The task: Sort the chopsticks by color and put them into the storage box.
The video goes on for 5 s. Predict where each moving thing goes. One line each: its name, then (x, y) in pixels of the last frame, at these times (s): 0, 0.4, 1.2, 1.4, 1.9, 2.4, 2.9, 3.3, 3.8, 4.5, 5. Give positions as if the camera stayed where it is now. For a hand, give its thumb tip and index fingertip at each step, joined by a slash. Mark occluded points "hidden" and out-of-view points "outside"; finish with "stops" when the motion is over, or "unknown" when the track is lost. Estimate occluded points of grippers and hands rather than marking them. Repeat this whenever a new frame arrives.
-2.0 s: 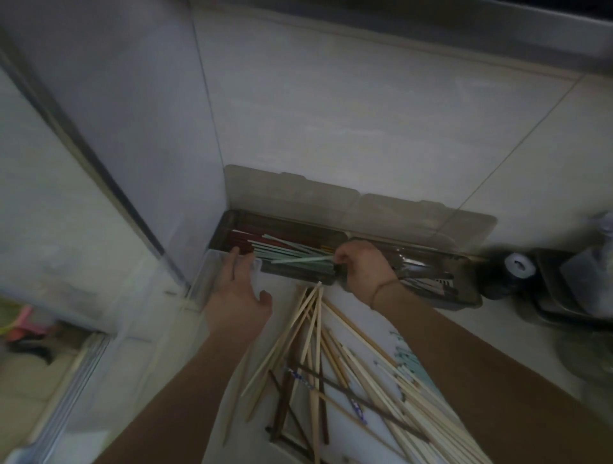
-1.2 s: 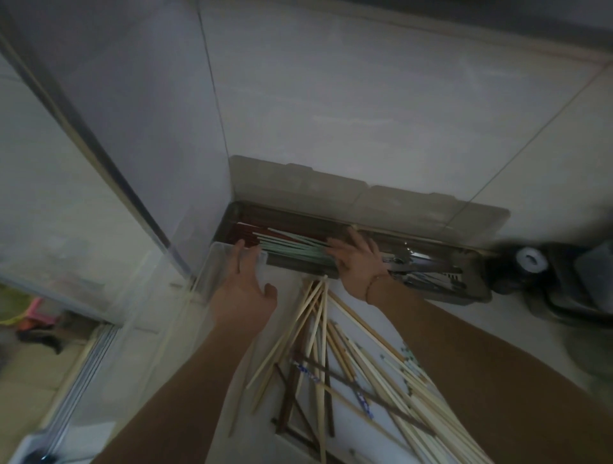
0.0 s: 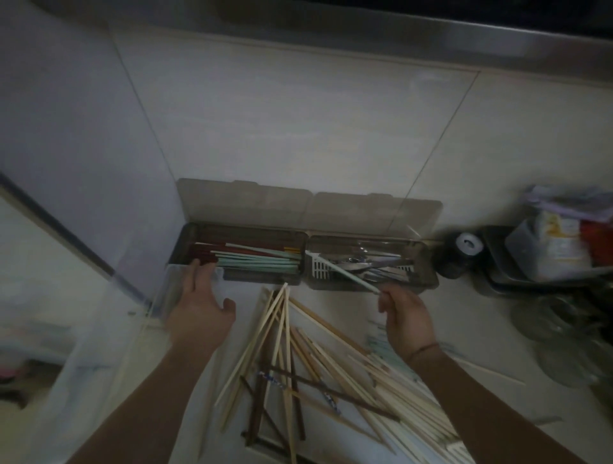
mint green chopstick: (349, 275) (264, 250) hidden hidden hidden hidden hidden hidden hidden hidden hidden
mint green chopstick: hidden hidden (412, 337) (411, 338) (414, 314) (277, 249) (258, 249) hidden hidden hidden hidden
mint green chopstick: hidden hidden hidden hidden hidden hidden hidden (415, 340) (397, 307) (249, 257) hidden
left hand: (229, 301)/(211, 264) (229, 304)/(214, 267) (229, 300)/(212, 264) (229, 301)/(212, 265) (229, 302)/(211, 265) (228, 301)/(214, 265) (228, 301)/(216, 265) (229, 299)/(212, 264) (229, 301)/(212, 265) (228, 304)/(213, 267) (245, 295)/(222, 258)
right hand: (386, 294)/(377, 300) (296, 245)/(296, 246) (455, 336)/(450, 339) (447, 360)/(440, 355) (438, 328)/(430, 322) (303, 245)/(302, 245) (314, 243)/(310, 246) (441, 352)/(437, 338) (425, 328)/(418, 325) (276, 266)/(275, 260) (455, 362)/(450, 357)

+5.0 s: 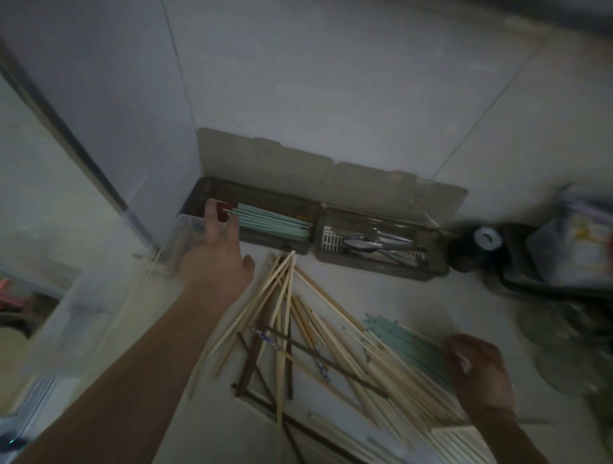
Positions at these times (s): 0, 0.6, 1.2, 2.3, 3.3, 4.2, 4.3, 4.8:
mint green chopstick: hidden (424, 344) (425, 347) (276, 217) hidden hidden hidden hidden
mint green chopstick: hidden hidden hidden hidden (366, 293) (283, 220) hidden hidden
mint green chopstick: hidden hidden hidden hidden hidden (402, 341) (401, 339) (370, 299)
left hand: (252, 254)/(232, 214) (399, 341)/(399, 321) (378, 348)/(385, 341) (251, 220)/(256, 223) (337, 290)/(343, 287) (277, 224)/(279, 207) (293, 233)/(299, 214) (344, 301)/(354, 294)
right hand: (452, 350)/(447, 346) (457, 375)/(447, 370) (456, 371)/(453, 365) (427, 353)/(420, 349) (391, 308)/(394, 302) (424, 370)/(425, 360) (427, 363)/(424, 356) (392, 313)/(397, 302)

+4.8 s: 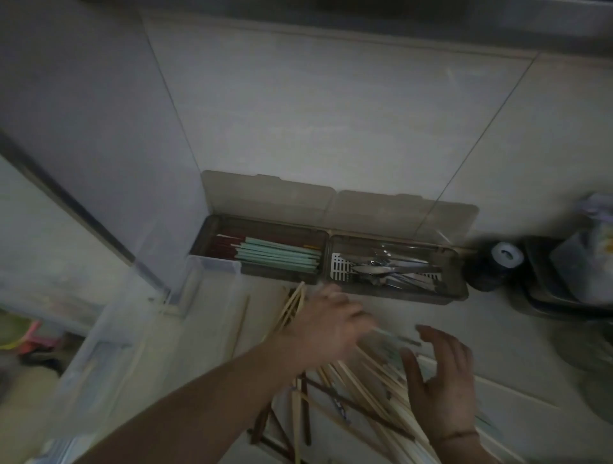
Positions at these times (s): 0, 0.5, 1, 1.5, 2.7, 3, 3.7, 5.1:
mint green chopstick: (385, 332) (285, 246) hidden hidden hidden hidden hidden hidden
mint green chopstick: hidden hidden (422, 371) (382, 332) hidden hidden hidden hidden
mint green chopstick: hidden hidden hidden hidden (401, 357) (353, 304) (288, 248) hidden
mint green chopstick: hidden hidden hidden hidden hidden hidden (428, 379) (284, 246)
left hand: (358, 335)/(367, 327) (273, 239)/(277, 240) (304, 254)/(302, 222) (350, 331)/(363, 324) (387, 368)/(388, 356) (333, 306)/(347, 297) (284, 256)/(288, 245) (265, 253)/(268, 253)
right hand: (409, 347)/(414, 333) (454, 403)/(454, 393) (451, 397)/(453, 392) (416, 352)/(414, 346) (415, 364)/(409, 363) (433, 373)/(433, 360) (453, 405)/(454, 398) (455, 412)/(454, 416)

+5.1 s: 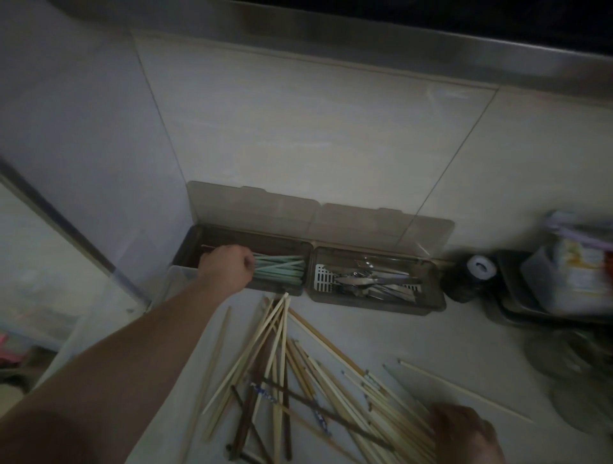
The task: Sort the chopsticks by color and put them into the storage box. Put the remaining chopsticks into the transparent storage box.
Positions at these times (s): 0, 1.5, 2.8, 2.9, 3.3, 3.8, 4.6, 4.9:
pile of wooden chopsticks: (326, 404) (311, 399) (382, 388) (382, 387) (383, 387) (376, 390) (366, 384) (366, 384)
transparent lidded storage box: (155, 337) (155, 337) (155, 337) (155, 337) (155, 337) (155, 337) (181, 354) (183, 358)
pale bamboo chopstick: hidden hidden outside outside outside outside (230, 350) (197, 361)
left hand: (249, 263)/(252, 264) (280, 448)/(281, 399) outside/(293, 405) outside/(295, 407) (350, 456)/(302, 393) (259, 432)/(238, 389) outside/(188, 446) outside/(206, 461)
right hand: (434, 422)/(433, 426) (344, 412)/(343, 378) outside outside outside outside (262, 411)/(248, 419) (204, 396)/(205, 398)

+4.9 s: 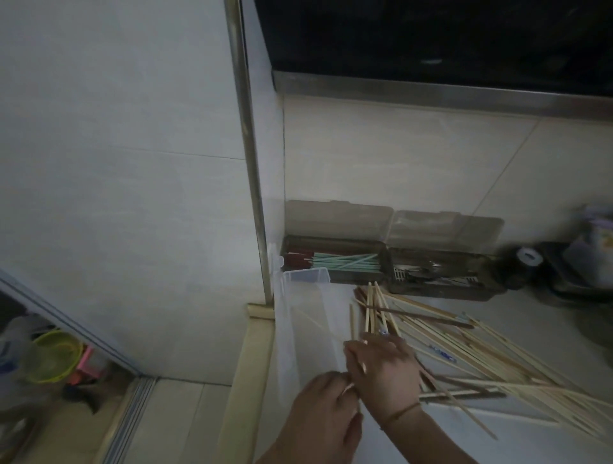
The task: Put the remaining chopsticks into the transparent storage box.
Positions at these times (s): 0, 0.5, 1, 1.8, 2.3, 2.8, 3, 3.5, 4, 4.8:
transparent lidded storage box: (308, 335) (305, 335) (325, 343) (329, 341) (334, 340) (317, 345) (319, 346) (321, 340) (327, 333) (324, 332)
pale bamboo chopstick: (328, 332) (363, 336) stops
pale bamboo chopstick: (508, 416) (508, 416) (508, 416) (516, 412) (468, 375) (330, 302) (326, 346) (354, 339) stops
left hand: (360, 426)/(363, 397) (281, 341)/(263, 308) (289, 342)/(285, 328) (291, 329)/(277, 303) (317, 367)/(308, 337) (336, 420)/(338, 425) (339, 420)/(340, 426) (366, 418)/(360, 387) (366, 409)/(346, 380) (290, 366)/(269, 329)
right hand: (353, 350)/(351, 353) (320, 398)/(316, 391) (403, 388)/(397, 378) (458, 400)/(462, 404) (452, 384)/(448, 382) (330, 317)/(314, 297) (319, 330)/(313, 310) (426, 349)/(419, 342) (441, 396)/(435, 392) (446, 392)/(444, 395)

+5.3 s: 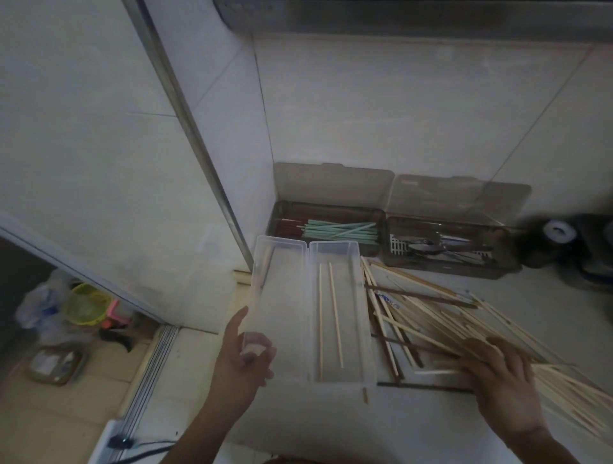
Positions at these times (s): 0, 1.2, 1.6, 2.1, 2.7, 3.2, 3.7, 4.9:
pile of wooden chopsticks: (455, 333) (467, 337) stops
light wooden chopstick: (431, 342) (326, 324) stops
tan wooden chopstick: hidden hidden hidden hidden (396, 330) (413, 344) (381, 279) (331, 325)
left hand: (273, 349)/(248, 309) (303, 400)/(285, 321) (301, 391)/(286, 335) (294, 386)/(268, 320) (288, 393)/(265, 327) (290, 391)/(266, 329) (290, 395)/(267, 325) (294, 400)/(269, 329)
right hand: (467, 363)/(466, 363) (383, 329)/(372, 325) (453, 389)/(450, 389) (376, 359)/(378, 362) (384, 363)/(386, 352) (424, 373)/(427, 374) (384, 263)/(375, 272) (382, 311)/(392, 316)

